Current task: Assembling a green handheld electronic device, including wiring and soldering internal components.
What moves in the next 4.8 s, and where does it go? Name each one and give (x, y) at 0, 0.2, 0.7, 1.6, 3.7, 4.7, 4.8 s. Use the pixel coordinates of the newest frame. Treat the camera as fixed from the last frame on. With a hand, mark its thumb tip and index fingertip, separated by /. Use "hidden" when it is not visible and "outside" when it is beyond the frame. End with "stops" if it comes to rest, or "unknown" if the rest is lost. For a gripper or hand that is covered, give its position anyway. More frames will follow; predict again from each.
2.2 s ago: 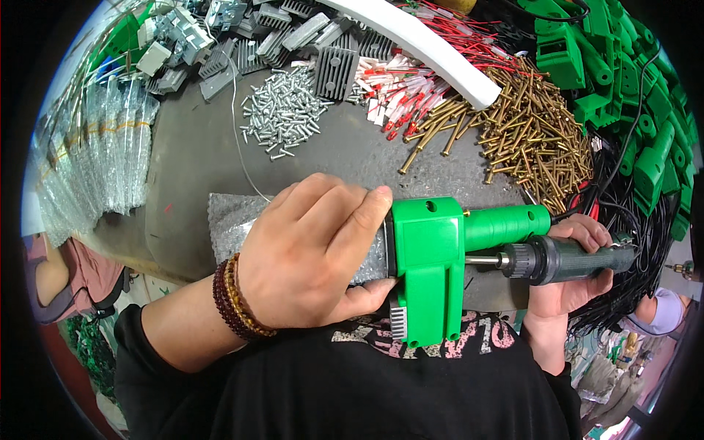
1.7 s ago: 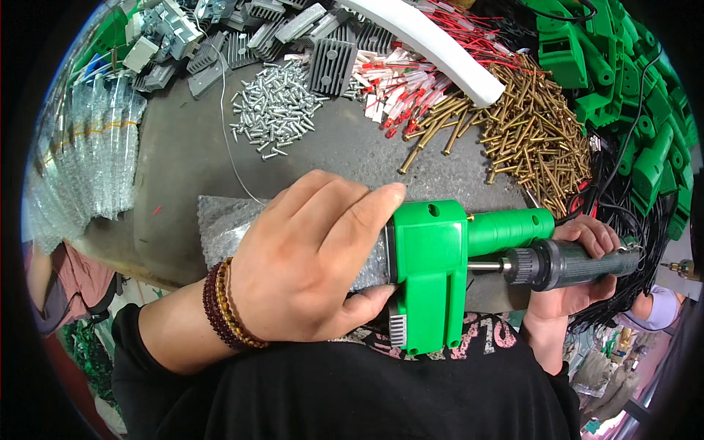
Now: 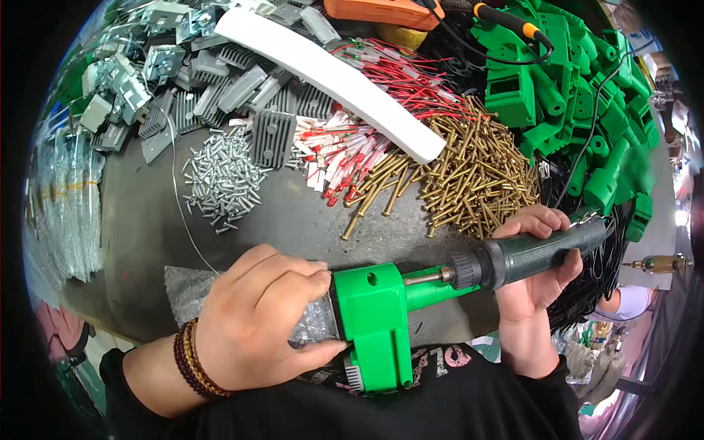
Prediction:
assembled green device with bubble-wrapped plate: (354, 310) (356, 310) (347, 308) (295, 401) hidden hidden hidden
dark electric screwdriver: (524, 256) (525, 256) (609, 286) (555, 228) stops
bubble-wrapped heating plate with white wires: hidden hidden hidden hidden hidden (155, 283) (297, 333)
left hand: (324, 338)/(324, 284) (332, 342)/(325, 284) (315, 351)/(303, 275) (253, 397)/(256, 414) (163, 351)/(152, 343) (140, 349)/(88, 345) (303, 375)/(302, 368)
right hand: (579, 264)/(572, 223) (583, 266)/(577, 221) (656, 291)/(651, 254) (561, 211)/(578, 221) unknown

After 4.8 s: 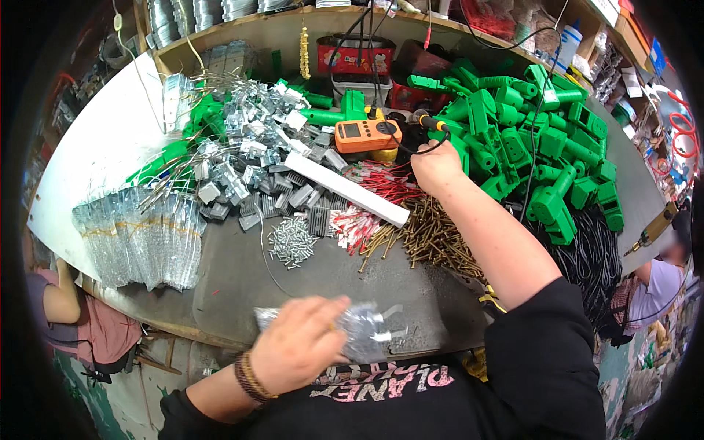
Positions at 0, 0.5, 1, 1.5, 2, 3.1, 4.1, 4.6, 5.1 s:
bubble-wrapped heating plate with white wires: (328, 331) (321, 332) (323, 330) (312, 324) (313, 326) (344, 350) stops
black plastic spacer ring: hidden (440, 306) (405, 325) (376, 327) (369, 338) hidden (375, 333) (375, 333) hidden
green plastic housing half with handle: (550, 198) (550, 198) (550, 198) (550, 198) (545, 196) (403, 359) (337, 308) (340, 312) (355, 315)
left hand: (329, 354)/(327, 337) (393, 342)/(393, 334) (397, 334)/(396, 318) (384, 347)/(388, 306) (380, 353)/(389, 311) (404, 380)/(397, 328) (302, 307)/(308, 286) (316, 318)/(318, 297) (354, 340)/(347, 314)
right hand: (423, 170)/(423, 168) (450, 325)/(450, 315) (414, 347)/(415, 332) (406, 330)/(398, 308) (549, 186)/(566, 187) (423, 379)/(416, 304) (448, 287)/(454, 278) (442, 282)/(432, 269) (416, 323)/(418, 300)

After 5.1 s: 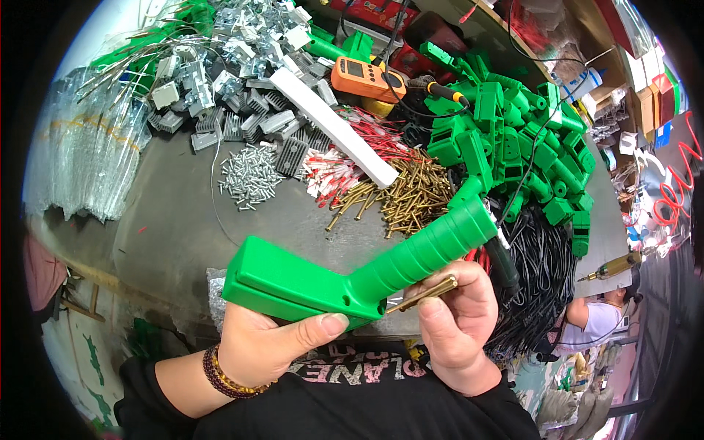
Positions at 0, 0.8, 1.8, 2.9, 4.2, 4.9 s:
dark electric screwdriver: (500, 255) (500, 255) (500, 255) (500, 255) (582, 262) (480, 315)
green plastic housing half with handle: (341, 288) (338, 293) (371, 305) (377, 275) (384, 290) (385, 290)
small bunch of long brass screws: (425, 294) (384, 307) (406, 300) hidden hidden hidden
left hand: (337, 323)/(327, 285) (353, 333)/(340, 300) (392, 344)/(390, 301) (372, 337)/(376, 272) (372, 319)/(386, 284) (376, 322)/(382, 284)
right hand: (419, 309)/(426, 281) (410, 342)/(390, 317) (429, 326)/(417, 301) (407, 304)/(402, 279) (606, 280)/(585, 217) (534, 312)/(527, 283)

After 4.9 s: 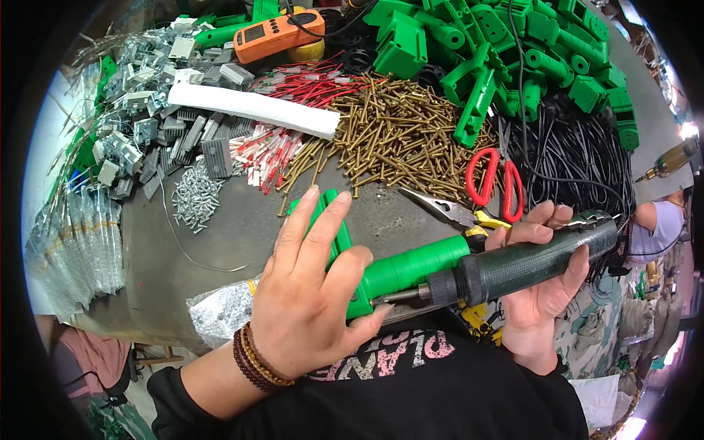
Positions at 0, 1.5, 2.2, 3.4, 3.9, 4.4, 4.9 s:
dark electric screwdriver: (515, 267) (502, 260) (507, 250) (495, 271) (492, 277) (499, 277) (505, 282)
bubble-wrapped heating plate with white wires: (240, 309) (240, 309) (240, 309) (250, 307) (251, 306) (249, 306) (258, 313)
left hand: (371, 306)/(357, 262) (356, 298)/(358, 256) (358, 294)/(357, 255) (285, 335)/(288, 328) (292, 333)/(290, 327) (291, 332)/(289, 324) (308, 291)/(296, 226)
right hand: (588, 254)/(571, 209) (560, 258)/(545, 220) (598, 250)/(541, 184) (570, 274)/(556, 218) (562, 294)/(559, 239) (566, 302)/(565, 248) (575, 318)/(580, 234)

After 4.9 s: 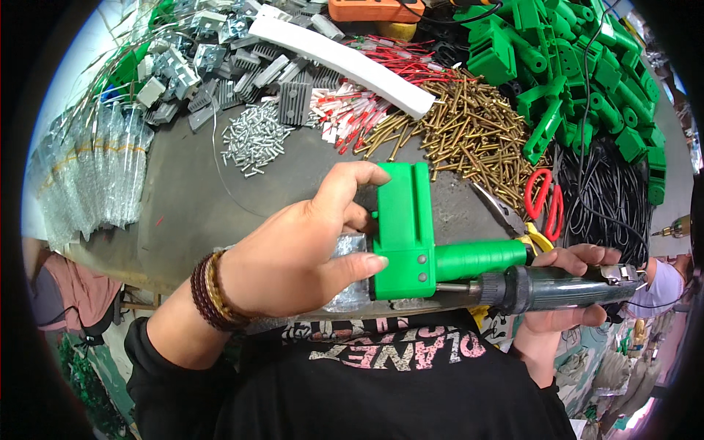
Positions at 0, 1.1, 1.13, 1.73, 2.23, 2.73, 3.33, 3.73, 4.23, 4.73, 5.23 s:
dark electric screwdriver: (552, 288) (559, 265) (559, 264) (552, 261) (543, 258) (576, 267) (599, 182) stops
bubble-wrapped heating plate with white wires: (308, 280) (318, 276) (318, 277) (300, 279) (286, 279) (296, 279) (273, 257) (289, 235) (235, 253) stops
black plastic spacer ring: (372, 277) (370, 282) (371, 282) (370, 284) (373, 284) (364, 282) (353, 280) (361, 233) (367, 242) stops
green plastic housing half with handle: (418, 244) (415, 267) (415, 267) (414, 269) (413, 266) (409, 267) (417, 310) (412, 250) (394, 295) stops
long white sheet of green stickers: (347, 59) (347, 59) (347, 59) (347, 59) (347, 59) (347, 59) (347, 59) (336, 63) (328, 164) (282, 214) (280, 169)
left hand: (368, 265)/(369, 195) (373, 299)/(367, 192) (373, 300)/(366, 192) (374, 320)/(375, 190) (383, 321)/(378, 186) (368, 328)/(366, 198) (302, 287)/(337, 255) (350, 281)/(343, 222) (334, 241)/(338, 176) (362, 267)/(374, 239) (305, 224)/(309, 180)
right hand: (597, 332)/(612, 261) (606, 300)/(618, 244) (606, 300)/(618, 244) (601, 287)/(605, 242) (599, 281)/(603, 235) (630, 306)/(635, 250) (556, 239)/(559, 213) (425, 127)/(421, 84) (424, 174)/(404, 141) (414, 291)/(420, 237) (424, 304)/(443, 297)

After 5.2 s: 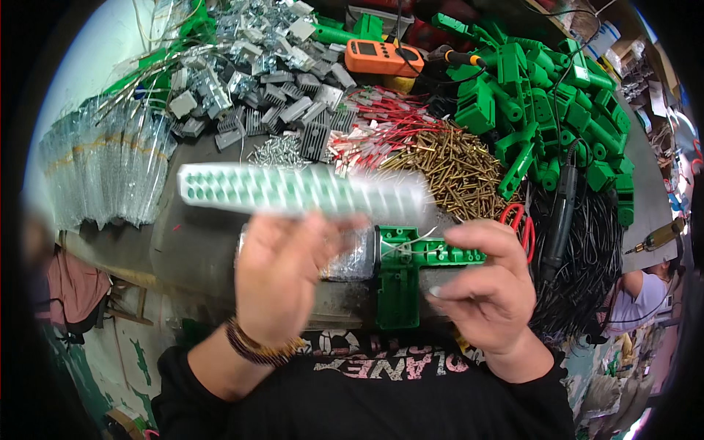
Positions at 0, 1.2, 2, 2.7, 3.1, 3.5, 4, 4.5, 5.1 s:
bubble-wrapped heating plate with white wires: (313, 252) (285, 259) (287, 261) (287, 260) (287, 260) (283, 250) stops
green plastic housing half with handle: (405, 262) (399, 268) (405, 261) (405, 258) (404, 258) (387, 278) stops
long white sheet of green stickers: (303, 191) (270, 143) stops
indicator light with red wires: hidden hidden hidden hidden (379, 97) (404, 98) (419, 272) hidden hidden
left hand: (336, 232)/(337, 201) (379, 295)/(371, 263) (388, 279)/(379, 262) (395, 282)/(380, 265) (393, 280)/(378, 264) (398, 213)/(367, 234) (402, 208)/(370, 230) (403, 206)/(379, 229) (403, 212)/(379, 234)
right hand: (423, 302)/(440, 291) (435, 212)/(425, 192) (397, 167)/(393, 160) (420, 87)/(414, 87) (375, 97)/(380, 93) (398, 117)/(397, 109) (439, 266)/(421, 249) (433, 265)/(429, 252) (410, 257)/(409, 235)

